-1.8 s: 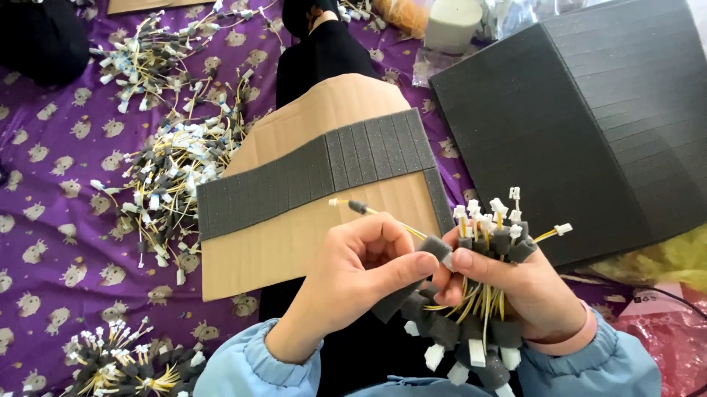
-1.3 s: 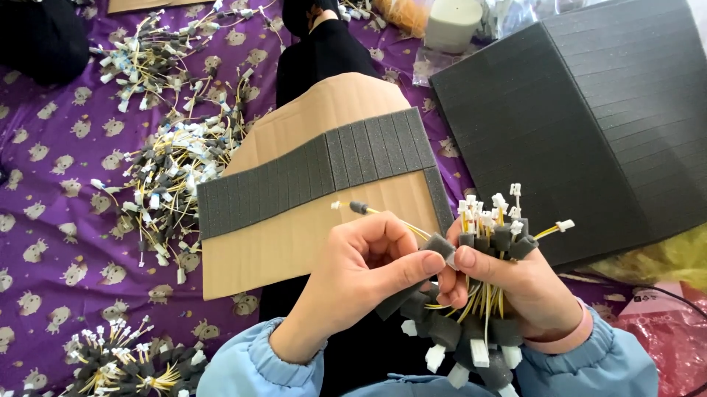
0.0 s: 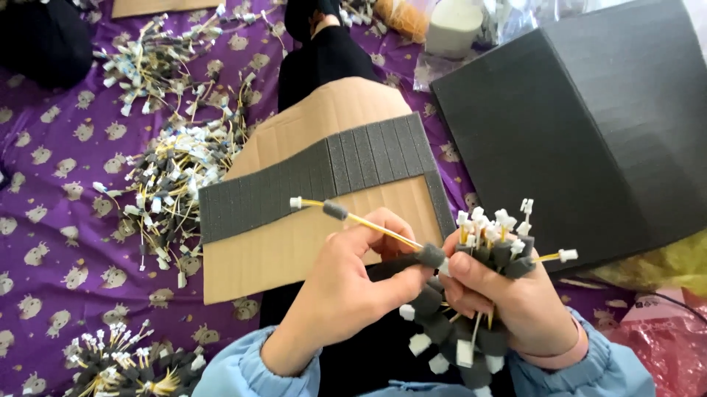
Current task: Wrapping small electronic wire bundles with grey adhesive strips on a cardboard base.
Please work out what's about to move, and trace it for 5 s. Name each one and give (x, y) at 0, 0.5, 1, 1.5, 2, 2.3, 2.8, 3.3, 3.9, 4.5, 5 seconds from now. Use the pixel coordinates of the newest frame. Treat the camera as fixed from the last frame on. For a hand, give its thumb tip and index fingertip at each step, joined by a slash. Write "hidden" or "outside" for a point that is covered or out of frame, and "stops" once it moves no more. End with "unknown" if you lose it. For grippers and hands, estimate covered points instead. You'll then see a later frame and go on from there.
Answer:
bundle of foam-wrapped wires: (479, 298) (464, 296) (460, 299) (473, 281) (469, 295) (468, 292) (480, 289) (488, 297) (481, 299) (479, 292) (483, 294)
yellow wire with white connectors: (373, 227) (394, 225) (374, 218) (384, 222) (379, 266) (367, 263) (391, 258) (372, 285) (370, 286) (379, 290) (387, 291)
grey foam strip: (407, 262) (395, 262) (388, 261) (410, 221) (392, 229) (417, 228) (425, 258) (410, 256) (403, 252) (414, 257) (410, 262)
left hand: (420, 277)/(417, 253) (409, 276)/(404, 263) (403, 279)/(402, 253) (368, 270)/(360, 261) (399, 243)/(373, 257) (409, 254)/(414, 249) (430, 302)/(436, 246) (409, 300)/(418, 278) (405, 299)/(417, 285) (414, 313)/(420, 286) (405, 273)/(415, 260)
right hand: (458, 259)/(448, 251) (447, 270)/(436, 257) (442, 274)/(428, 259) (451, 257)/(449, 232) (428, 289)/(431, 265) (430, 285)/(432, 257) (440, 271)/(440, 256) (447, 299)/(446, 269) (444, 297)/(444, 280) (438, 297)/(439, 272) (442, 295)/(449, 274)

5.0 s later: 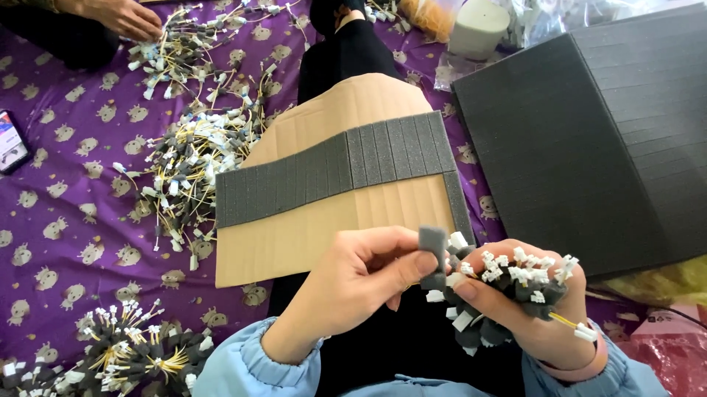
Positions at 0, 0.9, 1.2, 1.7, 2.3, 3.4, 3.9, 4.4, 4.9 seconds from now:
bundle of foam-wrapped wires: (504, 293) (507, 303) (510, 309) (509, 291) (513, 303) (513, 296) (510, 291) (515, 288) (513, 281)
yellow wire with white connectors: (407, 283) (398, 288) (400, 301) (402, 294) (399, 294) (403, 281) (403, 289) (405, 270) (399, 242)
grey foam strip: (432, 256) (425, 267) (431, 278) (438, 289) (435, 285) (443, 280) (444, 282) (459, 260) (468, 240)
left hand: (428, 266)/(438, 254) (428, 300)/(440, 282) (432, 308)/(445, 302) (437, 327)/(446, 294) (435, 317)/(447, 294) (438, 319)/(454, 263) (437, 302)/(451, 262) (423, 295)/(425, 227) (365, 254)/(371, 232)
right hand: (461, 291)/(469, 272) (466, 315)/(463, 291) (468, 324)/(465, 309) (472, 297)/(474, 280) (471, 314)/(461, 288) (473, 302)/(473, 276) (469, 296)/(471, 269) (483, 282)/(491, 255) (495, 253)/(490, 239)

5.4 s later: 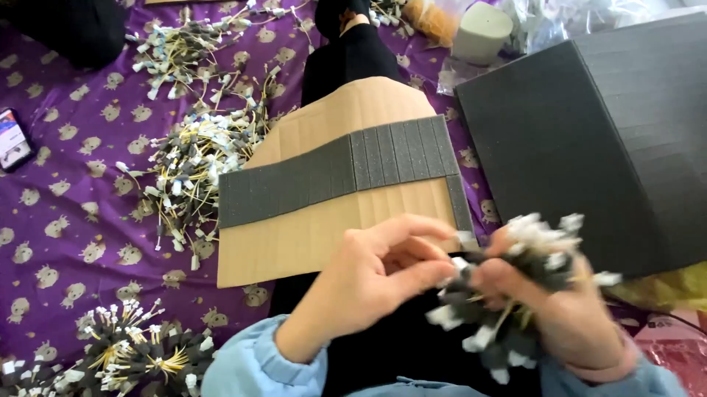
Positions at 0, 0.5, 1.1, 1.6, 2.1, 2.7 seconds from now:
bundle of foam-wrapped wires: (517, 296) (557, 301) (544, 291) (601, 262) (594, 267) (601, 282)
yellow wire with white connectors: (401, 307) (414, 308) (496, 287) (515, 280) (510, 279) (523, 272)
grey foam strip: (460, 204) (460, 204) (460, 204) (454, 213) (458, 168) (477, 208)
left hand: (444, 274)/(452, 241) (431, 296)/(429, 291) (501, 293)/(497, 287) (462, 254)/(456, 233) (454, 150)/(458, 158) (473, 259)/(490, 213)
right hand: (490, 270)/(491, 254) (524, 277)/(509, 254) (518, 297)/(516, 278) (572, 264)/(559, 261) (573, 262)/(551, 250) (581, 256)/(574, 263)

